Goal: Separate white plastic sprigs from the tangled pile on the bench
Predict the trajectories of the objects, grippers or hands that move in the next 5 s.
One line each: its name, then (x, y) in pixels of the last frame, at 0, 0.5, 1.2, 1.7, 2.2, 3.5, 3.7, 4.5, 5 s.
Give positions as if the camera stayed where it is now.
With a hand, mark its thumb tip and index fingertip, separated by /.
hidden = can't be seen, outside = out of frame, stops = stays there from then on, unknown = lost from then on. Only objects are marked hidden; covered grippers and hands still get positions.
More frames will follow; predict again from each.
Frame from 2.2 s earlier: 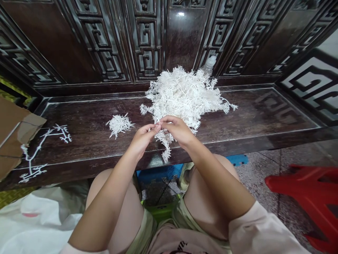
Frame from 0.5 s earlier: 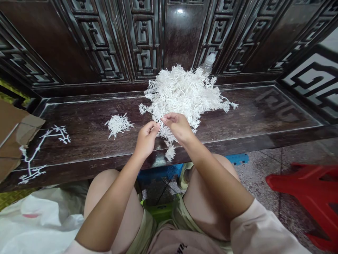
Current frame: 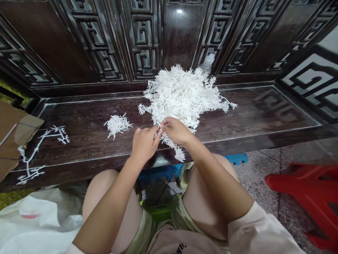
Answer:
white plastic branching sprig: (171, 143) (171, 144) (175, 134) (162, 141) (165, 138) (165, 135) (164, 134) stops
left hand: (161, 131)/(159, 133) (161, 135)/(160, 138) (130, 124)/(128, 133) (152, 127)/(156, 130) (158, 125)/(156, 135) unknown
right hand: (161, 126)/(161, 128) (161, 131)/(160, 131) (174, 118)/(176, 117) (157, 124)/(160, 125) (157, 122)/(160, 123) (162, 116)/(165, 118) (163, 116)/(165, 118) (164, 115)/(166, 118) (165, 113)/(169, 117)

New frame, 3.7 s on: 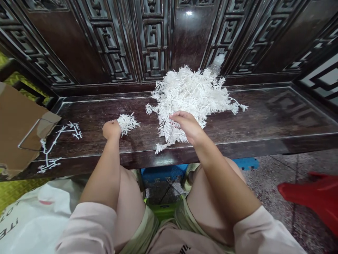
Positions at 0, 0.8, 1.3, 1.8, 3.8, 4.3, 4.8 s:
left hand: (117, 121)/(119, 124) (167, 121)/(169, 123) (166, 125)/(163, 121) (157, 119)/(154, 117) (160, 118)/(162, 123) (161, 122)/(163, 119) (165, 122)/(165, 123)
right hand: (170, 115)/(172, 118) (171, 114)/(173, 117) (172, 112)/(176, 116) (162, 119)/(163, 118) (165, 122)/(165, 127) (169, 122)/(167, 125) (167, 122)/(168, 126)

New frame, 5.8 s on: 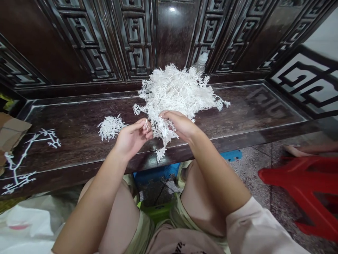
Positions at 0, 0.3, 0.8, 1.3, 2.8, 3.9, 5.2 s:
white plastic branching sprig: (163, 132) (159, 137) (158, 137) (160, 137) (157, 139) stops
left hand: (147, 123)/(143, 130) (144, 119)/(142, 128) (145, 122)/(147, 122) (153, 123)/(154, 127) (146, 117)/(145, 123) (146, 117)/(147, 125) (109, 120)/(109, 124)
right hand: (162, 116)/(159, 118) (155, 121)/(155, 125) (155, 125)/(157, 126) (156, 127)/(157, 129) (151, 125)/(151, 128) (151, 124)/(150, 126) (155, 121)/(155, 122)

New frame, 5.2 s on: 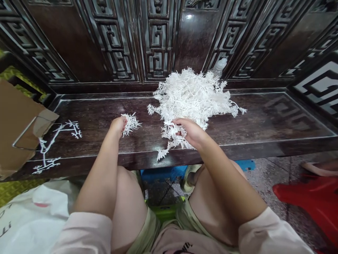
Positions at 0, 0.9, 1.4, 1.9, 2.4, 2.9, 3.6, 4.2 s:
left hand: (127, 117)/(127, 120) (121, 120)/(122, 120) (120, 118)/(119, 117) (119, 116)/(119, 115) unknown
right hand: (173, 121)/(172, 122) (179, 118)/(178, 119) (179, 118)/(178, 119) (179, 118)/(178, 119) (173, 120)/(173, 122) (172, 121)/(171, 123) (170, 123)/(172, 127) (171, 124)/(172, 132)

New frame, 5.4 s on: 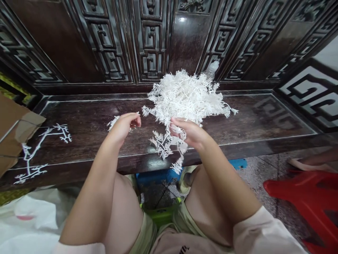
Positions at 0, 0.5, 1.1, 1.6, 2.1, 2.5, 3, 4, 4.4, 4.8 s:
white plastic branching sprig: (170, 145) (168, 142) (166, 142) (167, 141) (168, 141) (168, 141) (169, 141) (173, 139) stops
left hand: (136, 114)/(136, 124) (126, 128)/(123, 122) (137, 115)/(140, 117) (166, 126)/(165, 125) (166, 128)/(165, 128) (167, 126)/(165, 130) (171, 124)/(168, 127) (125, 120)/(122, 119) (138, 115)/(137, 116) (168, 126)/(167, 124)
right hand: (171, 116)/(172, 126) (165, 121)/(164, 125) (164, 120)/(165, 126) (165, 121)/(166, 127) (165, 124)/(167, 128) (164, 125)/(166, 127) (168, 122)/(170, 122) unknown

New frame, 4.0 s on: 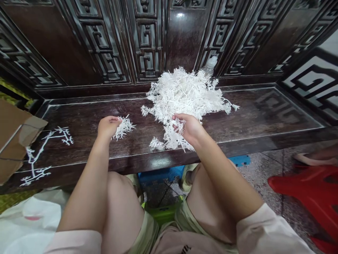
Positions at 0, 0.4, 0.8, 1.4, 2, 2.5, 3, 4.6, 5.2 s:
small white plastic stem piece: hidden hidden hidden hidden hidden hidden hidden (143, 120) (86, 131)
left hand: (124, 121)/(121, 120) (136, 116)/(135, 116) (166, 125)/(165, 124) (161, 128)/(162, 119) (160, 123)/(158, 127) (156, 120)/(154, 123) (163, 123)/(162, 128) (148, 124)/(145, 123) (104, 120)/(108, 120)

